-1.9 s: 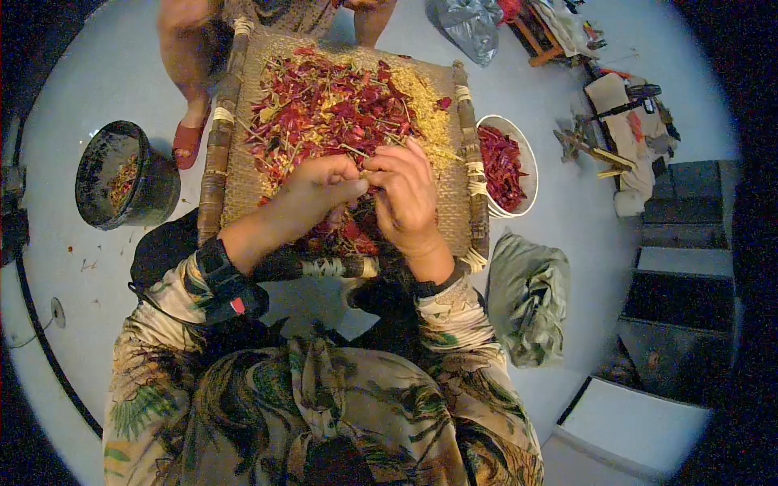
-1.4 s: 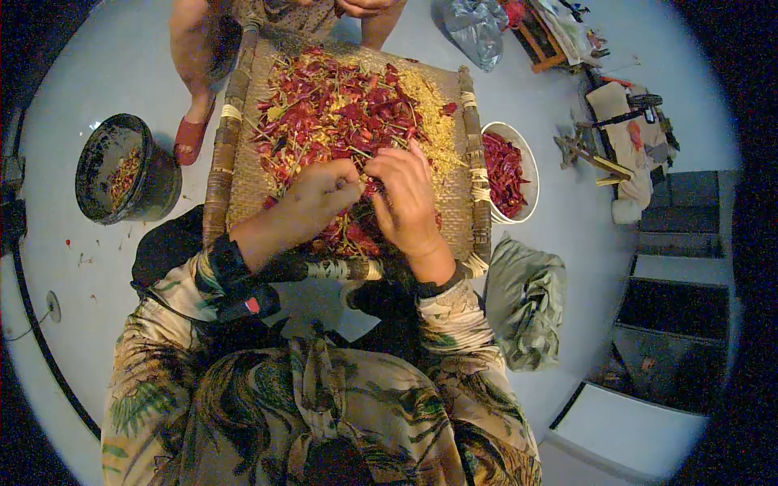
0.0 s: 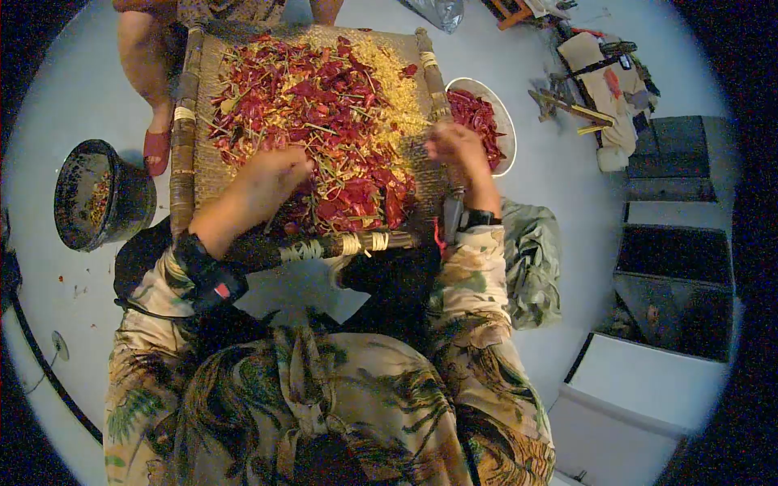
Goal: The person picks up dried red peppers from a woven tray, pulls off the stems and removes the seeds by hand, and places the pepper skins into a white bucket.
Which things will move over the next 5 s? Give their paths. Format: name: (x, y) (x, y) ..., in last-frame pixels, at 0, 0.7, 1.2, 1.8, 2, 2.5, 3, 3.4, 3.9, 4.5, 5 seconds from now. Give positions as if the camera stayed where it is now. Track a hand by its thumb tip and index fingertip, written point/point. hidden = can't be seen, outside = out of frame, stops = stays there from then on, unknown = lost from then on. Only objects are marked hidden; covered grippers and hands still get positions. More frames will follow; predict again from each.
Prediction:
bunch of dried red peppers: hidden (336, 208) (311, 138) (313, 125) (313, 125) hidden hidden hidden hidden hidden hidden
dried red pepper: hidden hidden hidden (337, 146) (340, 150) (348, 120) (326, 140) (328, 128) (326, 131) (318, 143) (313, 144)
left hand: (303, 168)/(298, 176) (329, 225)/(325, 209) (291, 140)/(283, 135) (285, 164)/(299, 131) (273, 161)/(290, 135) (305, 147)/(305, 113) (308, 142)/(307, 140) (304, 136)/(298, 125) (310, 152)/(309, 145) (301, 145)/(300, 136) (298, 134)/(296, 137)
right hand: (439, 128)/(433, 130) (348, 201)/(350, 188) (349, 107)/(341, 105) (340, 156)/(353, 128) (342, 161)/(347, 137) (363, 127)/(353, 121) (346, 127)/(320, 132) (349, 123)/(326, 124) (329, 134)/(316, 123) (312, 152)/(312, 144) (317, 147)/(318, 148)

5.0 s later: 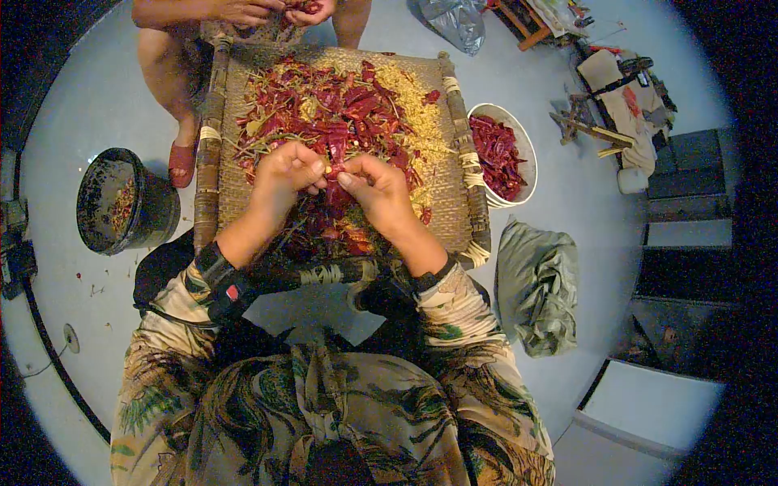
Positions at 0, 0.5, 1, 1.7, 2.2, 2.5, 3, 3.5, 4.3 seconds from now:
dried red pepper: (336, 174) (384, 164) hidden hidden hidden hidden hidden hidden hidden
dried red pepper: hidden hidden hidden (340, 134) (332, 162) (334, 166) (326, 180) (325, 175) (318, 179)
left hand: (322, 163)/(320, 166) (279, 128)/(288, 130) (273, 133)/(283, 130) (303, 142)/(303, 142) (324, 166)/(318, 161) (324, 169)/(317, 164) (313, 161)/(313, 165) (312, 155)/(312, 157) (305, 160)/(306, 164)
right hand: (340, 177)/(340, 178) (395, 147)/(394, 147) (482, 132)/(474, 128) (339, 139)/(344, 128) (342, 174)/(344, 161) (332, 175)/(332, 167) (335, 177)/(333, 168) (324, 180)/(321, 171) (320, 189)/(326, 184)

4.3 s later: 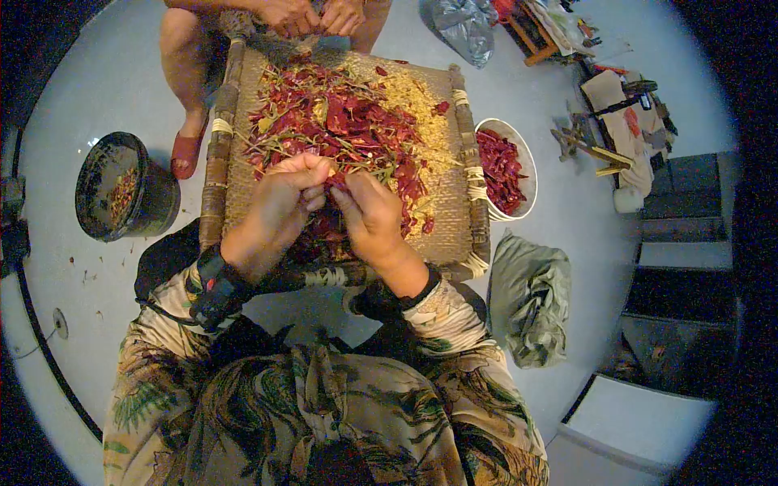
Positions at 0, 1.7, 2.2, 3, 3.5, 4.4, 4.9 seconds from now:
dried red pepper: (337, 182) (510, 162) hidden hidden hidden hidden hidden
broad dried red pepper: (339, 115) (339, 115) (339, 115) (363, 126) (390, 144) hidden hidden
left hand: (325, 163)/(326, 167) (294, 141)/(300, 135) (278, 124)/(286, 122) (311, 144)/(313, 145) (335, 166)/(337, 168) stops
right hand: (338, 192)/(344, 189) (528, 169)/(515, 157) (361, 139)/(364, 127) (392, 135)/(388, 134) (424, 153)/(412, 152) (361, 137)/(361, 125) (372, 142)/(375, 140)

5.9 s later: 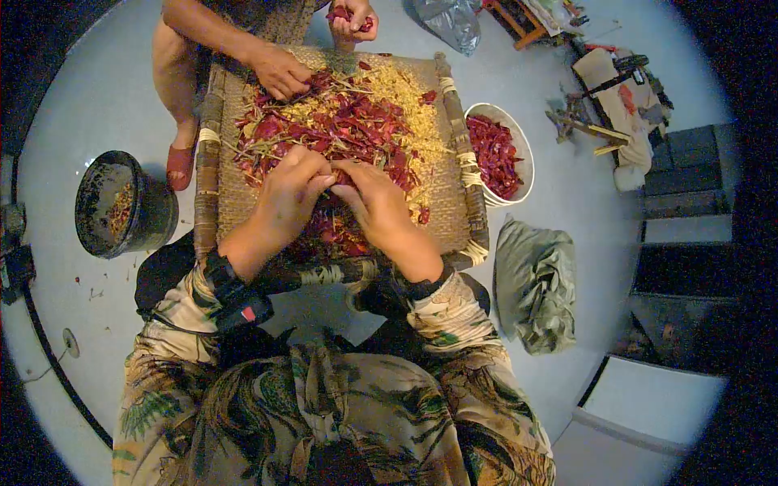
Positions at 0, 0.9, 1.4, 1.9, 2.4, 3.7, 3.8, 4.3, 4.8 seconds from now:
dried red pepper: (339, 177) (326, 186) (374, 156) (400, 157) (364, 170) (500, 151) hidden hidden hidden
left hand: (328, 178)/(322, 173) (308, 162)/(310, 164) (288, 141)/(294, 140) (287, 140)/(292, 141) (305, 155)/(306, 159) (325, 169)/(323, 178) (329, 172)/(325, 180) (332, 172)/(326, 183) (343, 177)/(336, 185)
right hand: (339, 191)/(342, 164) (334, 202)/(334, 191) (366, 162)/(366, 152) (396, 144)/(397, 143) (359, 163)/(359, 161) (493, 145)/(494, 139) (492, 137)/(479, 131) (366, 138)/(368, 123) (386, 153)/(382, 143)

